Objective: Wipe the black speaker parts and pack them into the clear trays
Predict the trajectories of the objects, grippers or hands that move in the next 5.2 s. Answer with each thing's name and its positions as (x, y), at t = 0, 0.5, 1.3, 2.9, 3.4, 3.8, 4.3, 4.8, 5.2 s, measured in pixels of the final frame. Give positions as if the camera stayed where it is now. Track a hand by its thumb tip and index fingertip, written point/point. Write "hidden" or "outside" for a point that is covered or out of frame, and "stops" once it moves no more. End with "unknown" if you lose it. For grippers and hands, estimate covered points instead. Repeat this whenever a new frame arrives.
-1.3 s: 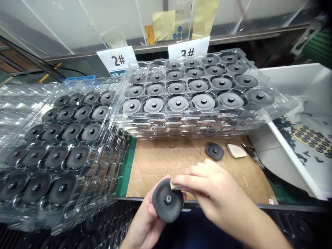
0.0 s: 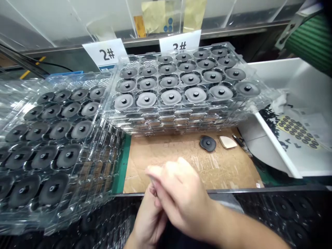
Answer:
black speaker part: (169, 195) (176, 218) (165, 197) (148, 57) (149, 61) stops
cream wedge sponge: (160, 198) (166, 204) (167, 168) hidden hidden (168, 166) stops
left hand: (163, 192)/(163, 172) (176, 196)/(192, 203) (144, 189)/(168, 180) (149, 44)/(145, 44) unknown
right hand: (164, 188)/(152, 178) (168, 230)/(160, 237) (180, 168)/(172, 166) unknown

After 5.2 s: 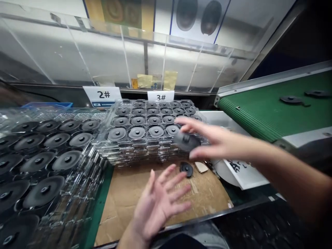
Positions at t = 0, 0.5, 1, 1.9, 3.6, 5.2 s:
black speaker part: (186, 140) (158, 210) (143, 212) (134, 207) (164, 244) hidden
cream wedge sponge: (152, 197) (152, 197) (152, 197) (152, 213) (152, 198) hidden
left hand: (154, 171)/(175, 166) (147, 191)/(165, 183) (133, 213)/(148, 197) (127, 212)/(132, 197) (163, 226)/(173, 216) unknown
right hand: (191, 151)/(176, 121) (162, 237)/(159, 193) (153, 238)/(146, 193) (153, 206)/(148, 206) (162, 201)/(152, 203) (162, 219)/(153, 229)

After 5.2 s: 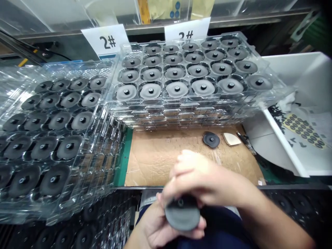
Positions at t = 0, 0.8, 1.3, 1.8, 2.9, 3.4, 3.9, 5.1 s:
black speaker part: hidden (165, 182) (169, 188) hidden (161, 173) (165, 183) (165, 182) (159, 172)
cream wedge sponge: hidden (169, 199) (180, 186) hidden (176, 167) (158, 176) (154, 190) (163, 187)
right hand: (181, 197)/(170, 205) (168, 193)/(152, 192) (188, 191)/(174, 189) (176, 191)/(160, 194) (180, 165)/(175, 163) (165, 181)/(152, 176) (169, 195)/(153, 185) (179, 187)/(164, 180)

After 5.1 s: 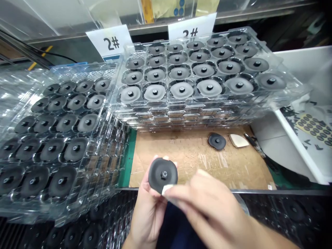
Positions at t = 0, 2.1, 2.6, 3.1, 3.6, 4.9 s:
black speaker part: (163, 176) (172, 191) (176, 196) (174, 193) (175, 190) (187, 195)
cream wedge sponge: (169, 192) hidden (182, 181) (195, 181) (209, 181) (181, 167)
left hand: (161, 181)/(155, 159) (171, 196)/(171, 170) (174, 193)/(176, 171) (167, 196)/(169, 168) (170, 198)/(173, 167) (179, 194)/(187, 172)
right hand: (185, 193)/(170, 185) (186, 174)/(179, 177) (188, 180)/(171, 185) (184, 195)/(165, 192) (208, 181)/(200, 170) (192, 170)/(178, 168)

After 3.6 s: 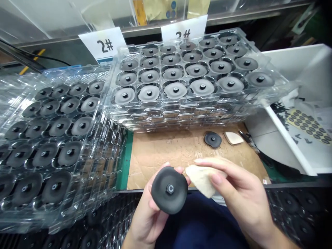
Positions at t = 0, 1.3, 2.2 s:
black speaker part: (170, 190) (182, 194) (182, 185)
cream wedge sponge: (202, 179) (175, 167) (181, 159)
left hand: (165, 197)/(168, 167) (174, 193)/(182, 171) (188, 201)/(151, 165)
right hand: (201, 178)/(193, 168) (186, 168)/(173, 168) (195, 183)/(191, 177)

